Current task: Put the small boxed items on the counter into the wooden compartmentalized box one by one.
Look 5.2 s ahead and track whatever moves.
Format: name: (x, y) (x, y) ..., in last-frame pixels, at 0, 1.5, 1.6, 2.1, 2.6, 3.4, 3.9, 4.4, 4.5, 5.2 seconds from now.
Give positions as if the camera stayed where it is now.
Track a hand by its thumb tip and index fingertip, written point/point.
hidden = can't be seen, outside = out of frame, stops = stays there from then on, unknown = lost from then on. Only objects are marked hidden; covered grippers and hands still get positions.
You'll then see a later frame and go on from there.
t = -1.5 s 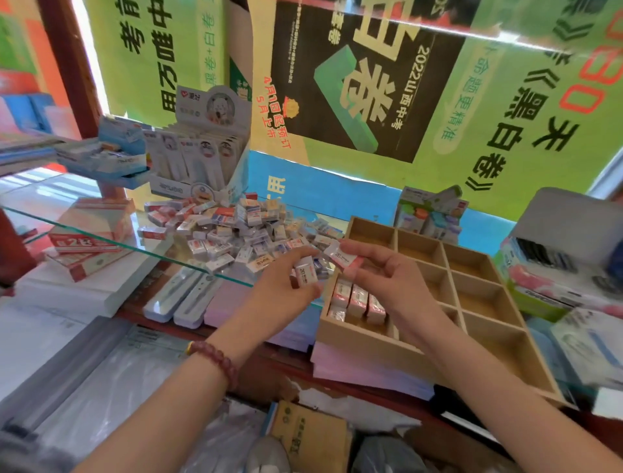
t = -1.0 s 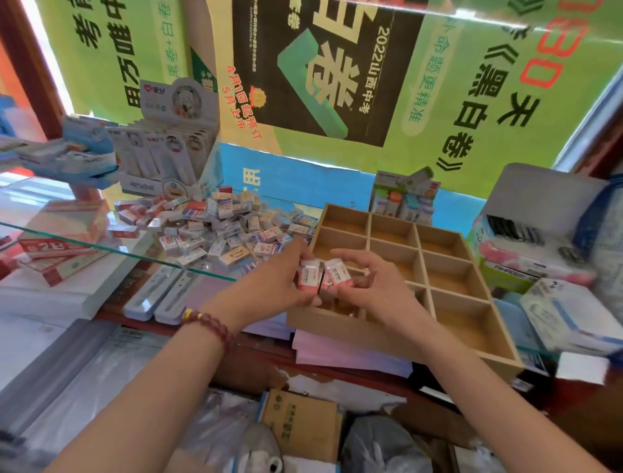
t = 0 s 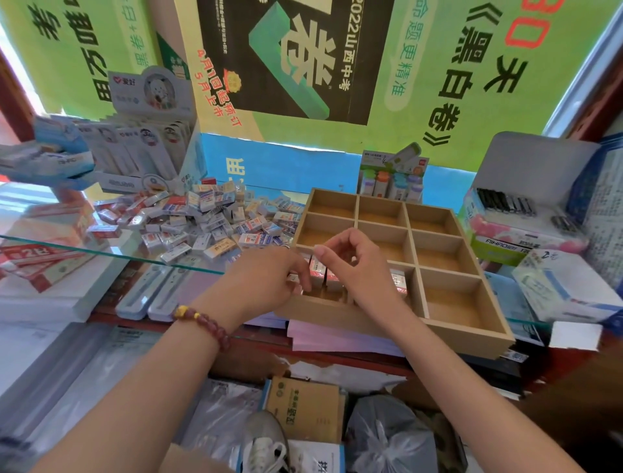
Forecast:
small red and white boxed eraser: (319, 259) hidden hidden hidden (331, 272) (315, 286) (312, 248) (315, 288) stops
left hand: (300, 284)/(315, 290) (298, 288)/(298, 295) (296, 290)/(296, 294) (310, 286)/(297, 285) (307, 285)/(294, 289) (298, 287)/(298, 289) (295, 286)/(293, 289) (298, 287)/(295, 289) (305, 287)/(300, 286) (313, 295)/(303, 290)
right hand: (314, 245)/(323, 247) (315, 250)/(327, 260) (312, 253)/(324, 260) (320, 245)/(330, 259) (299, 273)/(326, 277) (325, 284)/(303, 277) (324, 253)/(310, 232) (321, 284)/(293, 279) (320, 282)/(292, 279) (315, 283)/(318, 282)

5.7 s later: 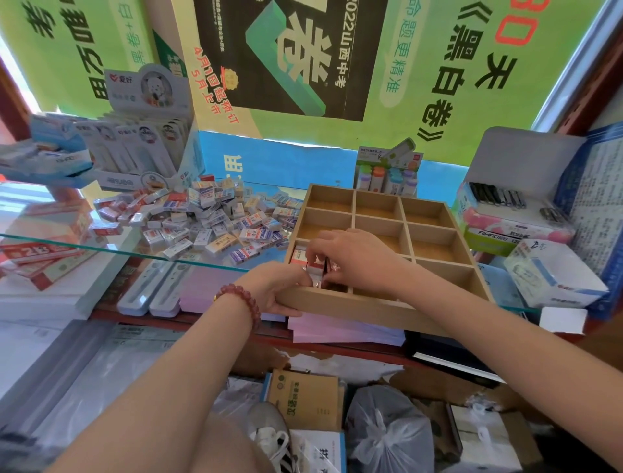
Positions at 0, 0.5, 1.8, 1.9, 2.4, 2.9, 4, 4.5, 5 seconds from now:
small red and white boxed eraser: hidden hidden hidden hidden hidden hidden (142, 191) (148, 201) (173, 209)
small red and white boxed eraser: hidden hidden hidden hidden (173, 186) (179, 236) hidden hidden hidden
left hand: (311, 290)/(302, 282) (316, 286)/(298, 278) (142, 232)/(158, 230) (139, 237)/(154, 233) (142, 235)/(156, 229) (162, 229)/(179, 223) (131, 193)/(144, 176) (142, 201)/(154, 188) (165, 210)/(187, 196)
right hand: (316, 275)/(305, 255) (313, 275)/(312, 265) (165, 183)/(164, 179) (169, 191)/(177, 190) (173, 190)/(177, 180) (190, 241)/(183, 234) (199, 175)/(204, 171) (204, 180)/(204, 179) (208, 181)/(204, 175)

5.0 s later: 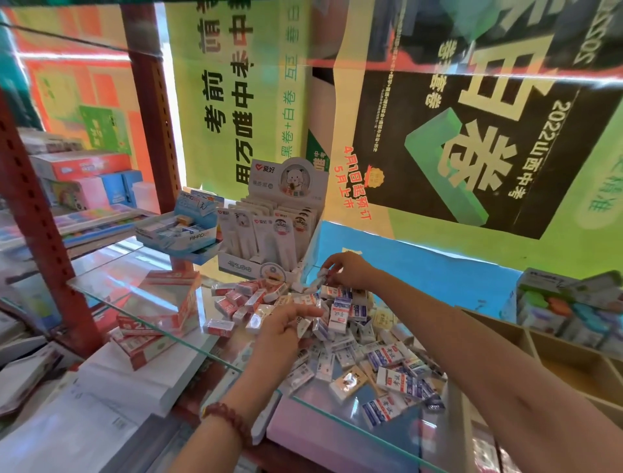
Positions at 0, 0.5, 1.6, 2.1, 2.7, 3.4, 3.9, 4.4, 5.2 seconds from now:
small red and white boxed eraser: (303, 327) (303, 321) outside (498, 441) (472, 462) (453, 440) (445, 441) (442, 446) (515, 445)
left hand: (292, 324)/(324, 315) (291, 319)/(320, 310) outside (544, 442)/(532, 436) outside/(473, 440) outside/(437, 411) outside/(435, 432) outside/(429, 442) (522, 468)/(527, 441)
right hand: (329, 280)/(324, 270) (340, 257)/(332, 254) outside outside outside outside outside outside outside/(585, 469)

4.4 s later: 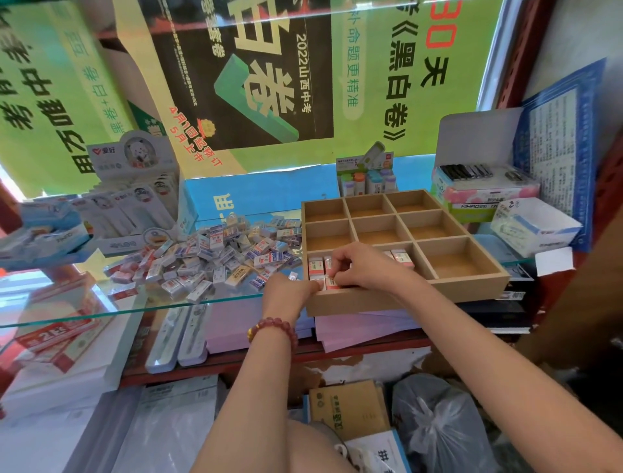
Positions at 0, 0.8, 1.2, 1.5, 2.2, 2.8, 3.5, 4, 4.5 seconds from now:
small red and white boxed eraser: (295, 276) (305, 243) (327, 254) (320, 254) (327, 275) (327, 271) (322, 253) hidden hidden
small red and white boxed eraser: hidden hidden (347, 255) (352, 260) (352, 282) (352, 281) (350, 281) (347, 270) (353, 281)
left hand: (321, 281)/(292, 280) (311, 252)/(310, 238) (356, 262)/(333, 235) (337, 260)/(327, 243) (340, 299)/(338, 269) (340, 294)/(335, 266) (331, 265)/(326, 249) (337, 246)/(329, 240) (298, 263)/(298, 251)
right hand: (329, 278)/(327, 278) (347, 245)/(339, 238) (339, 276)/(338, 237) (347, 259)/(343, 230) (347, 284)/(356, 280) (350, 280)/(354, 283) (350, 265)/(341, 244) (343, 276)/(339, 254) (354, 276)/(343, 271)

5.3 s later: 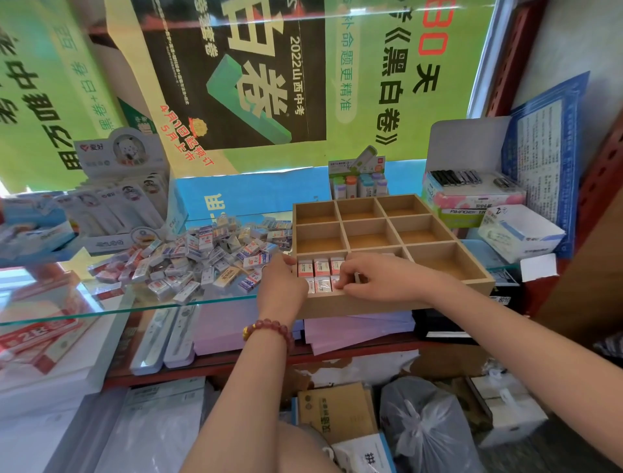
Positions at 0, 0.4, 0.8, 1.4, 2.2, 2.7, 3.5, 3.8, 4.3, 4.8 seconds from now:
white boxed eraser with blue stripes: (249, 281) (249, 281) (249, 281) (249, 281) (250, 280) (235, 295) (208, 310) (210, 304) (235, 300) (242, 306)
white boxed eraser with blue stripes: hidden hidden hidden hidden hidden hidden (243, 268) (220, 286) (245, 301) (257, 296)
left hand: (298, 274)/(292, 254) (297, 281)/(309, 256) (376, 309)/(367, 272) (317, 281)/(328, 267) (192, 316)/(215, 305) (231, 299)/(233, 289) (208, 308)/(206, 297) (213, 299)/(213, 294) (224, 287)/(221, 288) (250, 290)/(251, 283)
right hand: (340, 285)/(340, 290) (411, 248)/(400, 242) (395, 290)/(402, 285) (359, 258)/(353, 257) (245, 263)/(231, 249) (228, 310)/(195, 270) (234, 266)/(230, 259) (226, 286)/(207, 278) (251, 298)/(224, 299) (258, 300)/(230, 290)

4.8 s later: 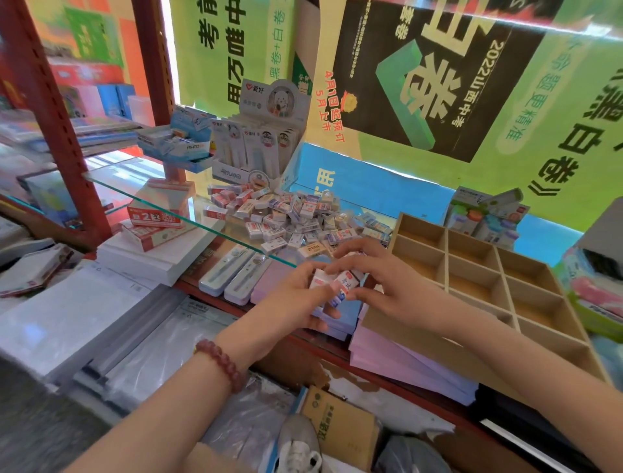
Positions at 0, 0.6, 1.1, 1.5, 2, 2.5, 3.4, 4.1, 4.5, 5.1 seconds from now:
white boxed eraser with blue stripes: (326, 286) (303, 266) (308, 266) (377, 262) (507, 325) (515, 317) (495, 334) (498, 342) (493, 339) (486, 337)
white boxed eraser with blue stripes: (344, 284) (305, 275) (308, 275) (370, 268) (491, 323) (498, 318) (485, 330) (485, 341) (481, 339) hidden
white boxed eraser with blue stripes: hidden (355, 256) (350, 258) (410, 234) (504, 318) (507, 325) (495, 332) (497, 347) (490, 341) (490, 341)
left hand: (341, 275)/(342, 269) (308, 262)/(315, 237) (309, 267)/(318, 250) (373, 263)/(368, 251) (512, 294)/(501, 304) (499, 326)/(514, 272) (465, 310)/(467, 301) (418, 303)/(473, 333) (419, 315)/(471, 338) (439, 326)/(459, 338)
right hand: (342, 289)/(322, 265) (352, 262)/(341, 242) (351, 265)/(342, 251) (400, 222)/(403, 213) (520, 311)/(508, 286) (499, 330)/(497, 288) (487, 341)/(473, 316) (507, 334)/(492, 318) (502, 334)/(490, 306) (500, 338)/(481, 306)

